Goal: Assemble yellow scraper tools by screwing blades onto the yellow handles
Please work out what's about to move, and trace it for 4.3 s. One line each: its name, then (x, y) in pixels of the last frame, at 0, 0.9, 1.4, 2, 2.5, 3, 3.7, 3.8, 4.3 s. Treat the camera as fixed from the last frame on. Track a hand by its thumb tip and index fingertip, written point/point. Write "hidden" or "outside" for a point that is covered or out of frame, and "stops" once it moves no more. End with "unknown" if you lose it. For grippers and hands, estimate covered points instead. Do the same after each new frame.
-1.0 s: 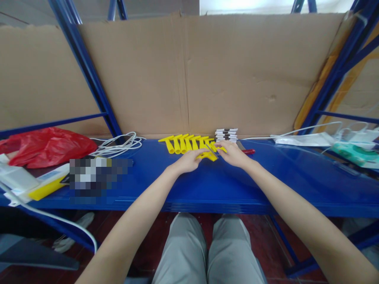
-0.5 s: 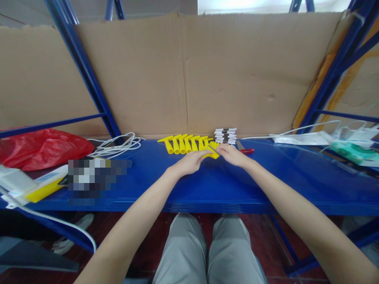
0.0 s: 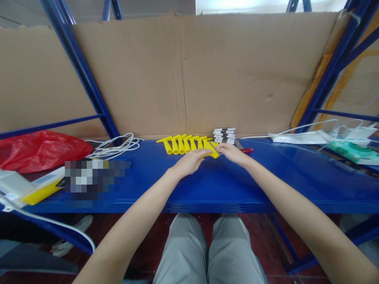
yellow scraper handle: (205, 155) (197, 169) (198, 170) (196, 170) (196, 169) (196, 170) (195, 169) stops
left hand: (203, 159)/(213, 153) (212, 159)/(211, 149) (212, 160)/(211, 150) (210, 158)/(208, 149) (208, 156)/(205, 147) (207, 158)/(205, 149) (206, 158)/(204, 149) (206, 158)/(205, 148) (205, 155)/(203, 145)
right hand: (216, 148)/(217, 152) (231, 147)/(229, 148) (231, 149)/(230, 149) (221, 144)/(222, 147) (208, 147)/(210, 148) (206, 148)/(210, 149) (205, 149)/(209, 153) (205, 149)/(210, 154) (209, 152)/(212, 153)

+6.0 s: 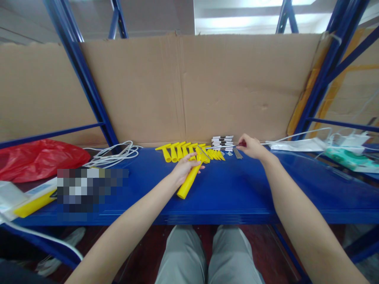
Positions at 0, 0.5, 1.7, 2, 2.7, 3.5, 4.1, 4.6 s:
yellow scraper handle: (192, 174) (192, 175) (189, 174) (189, 173) (186, 173) (178, 174) (178, 177) (178, 178)
red-handled screwdriver: (236, 146) (233, 148) (230, 152) (231, 153) (228, 153) (225, 161) (226, 163) (225, 165)
left hand: (201, 162)/(198, 152) (201, 162)/(197, 152) (199, 161)/(196, 150) (198, 161)/(195, 150) (195, 160)/(192, 149) (188, 161)/(184, 149) (189, 165)/(183, 155) (188, 167)/(184, 156)
right hand: (238, 147)/(238, 144) (235, 148)/(236, 146) (233, 154)/(235, 153) (232, 156)/(234, 155) (227, 156)/(235, 160) (228, 163)/(231, 162) (228, 164)/(231, 163) (227, 165)/(232, 165)

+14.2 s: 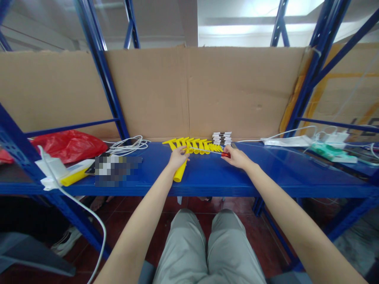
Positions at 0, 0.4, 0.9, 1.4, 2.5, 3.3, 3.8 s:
yellow scraper handle: (182, 165) (182, 165) (182, 165) (183, 165) (188, 167) (191, 166) (194, 167)
red-handled screwdriver: (220, 153) (220, 154) (220, 153) (221, 153) (230, 156) (235, 156) (235, 153)
left hand: (189, 154)/(187, 146) (189, 154)/(187, 146) (190, 154)/(187, 146) (189, 154)/(188, 147) (191, 158)/(193, 156) (191, 158)/(196, 155) (193, 154)/(195, 150)
right hand: (222, 157)/(223, 154) (222, 157)/(224, 155) (222, 157)/(223, 156) (224, 156)/(224, 156) (234, 157)/(234, 155) (243, 156)/(239, 155) (245, 154)/(239, 151)

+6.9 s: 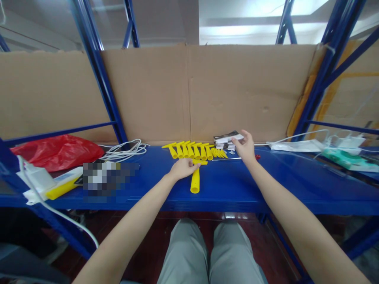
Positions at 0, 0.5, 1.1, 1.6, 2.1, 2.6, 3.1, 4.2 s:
yellow scraper handle: (195, 176) (196, 176) (194, 177) (193, 177) (193, 177) (193, 175) (189, 165) hidden
black and white packaging card: (229, 138) (223, 151) (222, 153) (222, 148) (223, 146) (225, 141) (220, 145) (213, 153)
left hand: (199, 164)/(192, 169) (205, 164)/(194, 173) (199, 166)/(192, 169) (198, 164)/(194, 172) (198, 162)/(193, 170) (196, 161)/(193, 169) (193, 156)/(193, 159) unknown
right hand: (231, 137)/(239, 128) (225, 151)/(229, 139) (224, 152)/(226, 142) (225, 149)/(229, 142) (226, 150)/(230, 143) (231, 145)/(236, 147) (226, 148)/(231, 151) (222, 156)/(224, 155)

